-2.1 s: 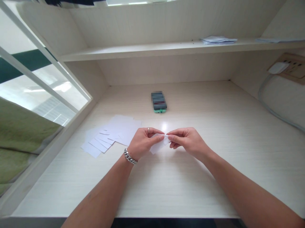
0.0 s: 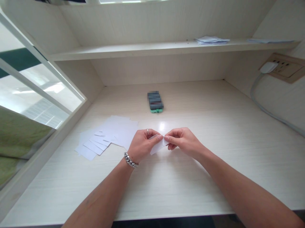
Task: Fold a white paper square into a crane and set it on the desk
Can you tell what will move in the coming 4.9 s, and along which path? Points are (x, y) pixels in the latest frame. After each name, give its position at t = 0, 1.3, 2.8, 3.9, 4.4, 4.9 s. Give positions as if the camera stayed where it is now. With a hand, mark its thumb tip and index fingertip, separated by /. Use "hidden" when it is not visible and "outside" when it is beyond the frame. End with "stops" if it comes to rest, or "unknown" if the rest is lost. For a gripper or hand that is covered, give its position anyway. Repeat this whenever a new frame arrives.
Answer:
white folded paper square: (159, 145) (157, 142) (162, 138) (160, 142) stops
left hand: (164, 138)/(163, 142) (161, 134)/(159, 139) (162, 138)/(163, 136) (161, 136)/(161, 131) stops
right hand: (163, 137)/(164, 142) (165, 136)/(167, 141) (166, 134)/(166, 134) (164, 139)/(163, 137) stops

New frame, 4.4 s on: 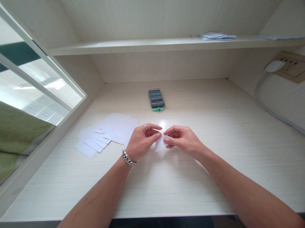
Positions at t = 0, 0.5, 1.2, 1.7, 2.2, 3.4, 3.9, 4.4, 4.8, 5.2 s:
white folded paper square: (160, 141) (160, 142) (160, 142) (159, 141) (159, 142) (159, 142) (161, 135) (160, 134) (160, 134) (159, 136)

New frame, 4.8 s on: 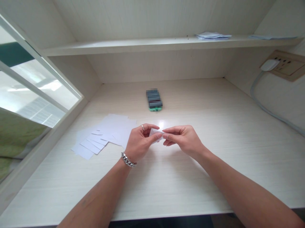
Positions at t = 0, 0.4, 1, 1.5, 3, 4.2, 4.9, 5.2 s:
white folded paper square: (157, 134) (157, 137) (158, 136) (157, 137) (157, 141) (158, 136) (158, 136) (159, 138)
left hand: (164, 134)/(160, 131) (163, 133)/(160, 133) (163, 133)/(159, 133) (162, 133)/(159, 133) (163, 135)/(161, 139) (158, 129)/(157, 134) (160, 130)/(158, 133) (163, 132)/(160, 136)
right hand: (163, 136)/(160, 133) (163, 135)/(161, 134) (163, 138)/(162, 132) (164, 136)/(163, 133) (162, 136)/(162, 140) (164, 133)/(166, 139) stops

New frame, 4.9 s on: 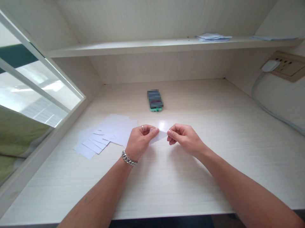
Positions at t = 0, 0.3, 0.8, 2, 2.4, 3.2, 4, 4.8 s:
white folded paper square: (159, 136) (159, 138) (161, 139) (153, 132) (157, 134) (159, 137) (162, 138) (164, 137)
left hand: (161, 130)/(158, 133) (164, 132)/(161, 136) (163, 131)/(162, 135) (153, 124)/(150, 127) (157, 126)/(155, 129) (158, 129)/(157, 133) (161, 130)/(159, 134) (160, 132)/(159, 135)
right hand: (166, 132)/(168, 138) (165, 133)/(167, 138) (166, 134)/(166, 137) (169, 130)/(170, 135) (167, 132)/(168, 136) (168, 139)/(170, 142) (168, 138)/(169, 141) (168, 127)/(169, 131)

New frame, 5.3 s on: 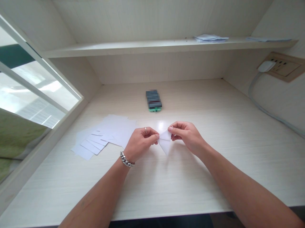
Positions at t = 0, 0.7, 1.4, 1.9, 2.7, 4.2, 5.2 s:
white folded paper square: (165, 141) (171, 140) (163, 141) (163, 148) (160, 141) (166, 143) (164, 132)
left hand: (158, 137)/(160, 141) (164, 139)/(165, 137) (161, 136)/(161, 138) (162, 141)/(163, 145) (157, 136)/(156, 138) (159, 138)/(160, 140) (166, 135)/(163, 138)
right hand: (168, 128)/(169, 132) (169, 131)/(170, 134) (166, 134)/(164, 136) (166, 142)/(166, 145) (173, 130)/(173, 134) (170, 134)/(172, 138) (165, 133)/(162, 135)

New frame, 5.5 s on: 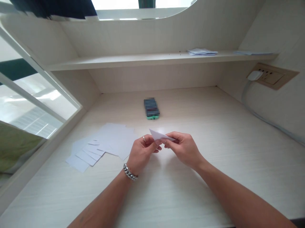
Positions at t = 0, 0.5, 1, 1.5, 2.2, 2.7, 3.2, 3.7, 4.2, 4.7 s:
white folded paper square: (160, 136) (157, 136) (154, 136) (154, 137) (160, 137) (167, 140) (166, 148) (167, 150) stops
left hand: (162, 141)/(160, 144) (159, 136)/(158, 136) (154, 135)/(153, 128) (155, 135)/(153, 127) (162, 142)/(158, 129) (164, 146)/(163, 132) (162, 145)/(160, 140) (163, 148)/(159, 143) (163, 147)/(161, 143) (161, 146)/(162, 142)
right hand: (162, 141)/(160, 143) (163, 141)/(158, 138) (158, 146)/(154, 138) (158, 145)/(155, 139) (163, 143)/(160, 138) (168, 141)/(164, 137) (167, 145)/(161, 142) (164, 146)/(162, 146) stops

